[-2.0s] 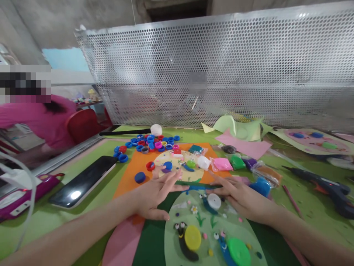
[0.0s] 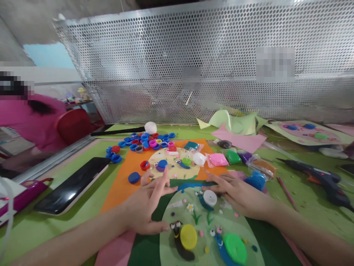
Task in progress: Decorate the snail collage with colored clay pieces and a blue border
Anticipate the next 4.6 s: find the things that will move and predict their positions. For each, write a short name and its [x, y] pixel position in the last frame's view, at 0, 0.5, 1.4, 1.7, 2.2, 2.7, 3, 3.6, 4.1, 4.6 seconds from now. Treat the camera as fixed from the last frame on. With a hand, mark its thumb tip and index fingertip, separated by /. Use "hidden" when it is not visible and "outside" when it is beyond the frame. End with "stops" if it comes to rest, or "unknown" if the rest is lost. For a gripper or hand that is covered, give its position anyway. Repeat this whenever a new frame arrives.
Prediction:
clear bag of blue clay: [256, 180] [256, 180] [256, 180] [256, 180] [256, 180] [256, 180] [252, 171] [225, 168] [215, 186] [210, 190]
left hand: [170, 234]/[166, 169] [172, 240]/[170, 178] [172, 227]/[174, 169] [175, 229]/[177, 172] [172, 237]/[178, 185] [170, 201]/[165, 166] [175, 213]/[184, 189] [195, 169]/[201, 137] [192, 174]/[192, 148] [196, 186]/[193, 150]

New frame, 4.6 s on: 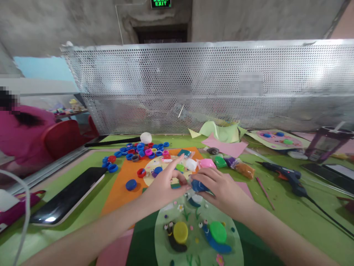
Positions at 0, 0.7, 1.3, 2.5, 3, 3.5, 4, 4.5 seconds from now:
clear bag of blue clay: [199, 185] [195, 185] [192, 185] [208, 181] [205, 187] [201, 191] [201, 189] [212, 168]
left hand: [189, 186]/[186, 155] [195, 189]/[188, 155] [196, 186]/[183, 200] [184, 184]/[179, 174] [192, 187]/[168, 143] [186, 184]/[172, 143] [186, 189]/[182, 149] [176, 161]/[171, 142]
right hand: [201, 189]/[191, 181] [199, 186]/[197, 195] [197, 191]/[201, 206] [204, 191]/[200, 180] [202, 197]/[195, 188] [197, 202]/[191, 187] [198, 197]/[192, 187] [213, 166]/[206, 165]

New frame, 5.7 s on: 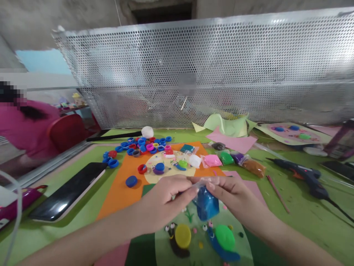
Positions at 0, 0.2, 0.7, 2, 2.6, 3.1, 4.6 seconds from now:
clear bag of blue clay: [207, 201] [203, 199] [208, 201] [236, 171] [239, 168] stops
left hand: [195, 186]/[178, 203] [190, 179]/[176, 199] [199, 184]/[180, 194] [189, 180]/[196, 175] [191, 181]/[194, 162] [180, 181]/[192, 163] [184, 190]/[196, 158]
right hand: [205, 180]/[190, 181] [210, 177]/[202, 190] [203, 180]/[203, 194] [230, 160]/[234, 157] [205, 178]/[198, 176] [208, 184]/[198, 184] [215, 183]/[202, 181]

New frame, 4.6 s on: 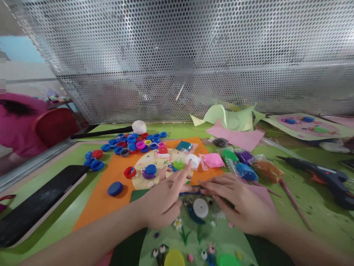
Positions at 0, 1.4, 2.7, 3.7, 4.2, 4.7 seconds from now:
left hand: [178, 202]/[193, 163] [179, 201]/[192, 162] [184, 199]/[207, 165] [182, 204]/[203, 166] [173, 205]/[199, 170] [170, 203]/[184, 164]
right hand: [217, 193]/[201, 190] [216, 197]/[198, 182] [225, 196]/[200, 170] [223, 194]/[201, 172] [223, 195]/[198, 176] [225, 195]/[200, 172]

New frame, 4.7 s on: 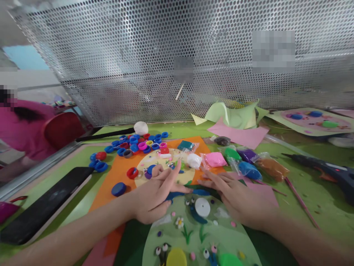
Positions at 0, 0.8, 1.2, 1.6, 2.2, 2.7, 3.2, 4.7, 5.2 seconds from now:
clear bag of blue clay: [249, 171] [249, 171] [249, 171] [249, 171] [249, 171] [249, 171] [249, 171] [243, 168] [238, 170]
left hand: [172, 203]/[184, 164] [172, 197]/[180, 158] [176, 201]/[186, 162] [179, 209]/[196, 171] [180, 200]/[191, 161] [168, 183]/[171, 150] [163, 197]/[167, 160] [154, 201]/[158, 164] [162, 208]/[175, 189]
right hand: [227, 195]/[201, 171] [225, 191]/[202, 167] [226, 196]/[200, 172] [226, 190]/[206, 161] [230, 190]/[208, 166] [228, 195]/[204, 177] [225, 200]/[198, 179] [238, 167]/[234, 153] [229, 173]/[225, 160]

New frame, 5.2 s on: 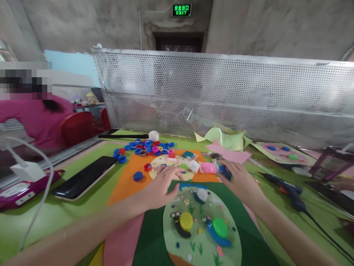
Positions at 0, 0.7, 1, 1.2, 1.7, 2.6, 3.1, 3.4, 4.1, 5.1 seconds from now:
clear bag of blue clay: [225, 172] [209, 206] [210, 205] [198, 196] [193, 196] [194, 196] [192, 194] [193, 196] [189, 199] [194, 200]
left hand: [175, 185]/[185, 173] [191, 195]/[198, 191] [188, 199]/[195, 196] [182, 185]/[181, 176] [186, 208]/[189, 192] [185, 205]/[186, 203] [183, 218]/[194, 191] [182, 220]/[193, 180] [178, 201]/[187, 178] [180, 196]/[176, 160]
right hand: [218, 173]/[217, 165] [200, 184]/[193, 197] [199, 185]/[194, 200] [207, 180]/[203, 184] [196, 202]/[201, 215] [200, 207]/[201, 220] [197, 206]/[194, 221] [196, 208]/[196, 227] [197, 201]/[192, 191] [203, 207]/[192, 194]

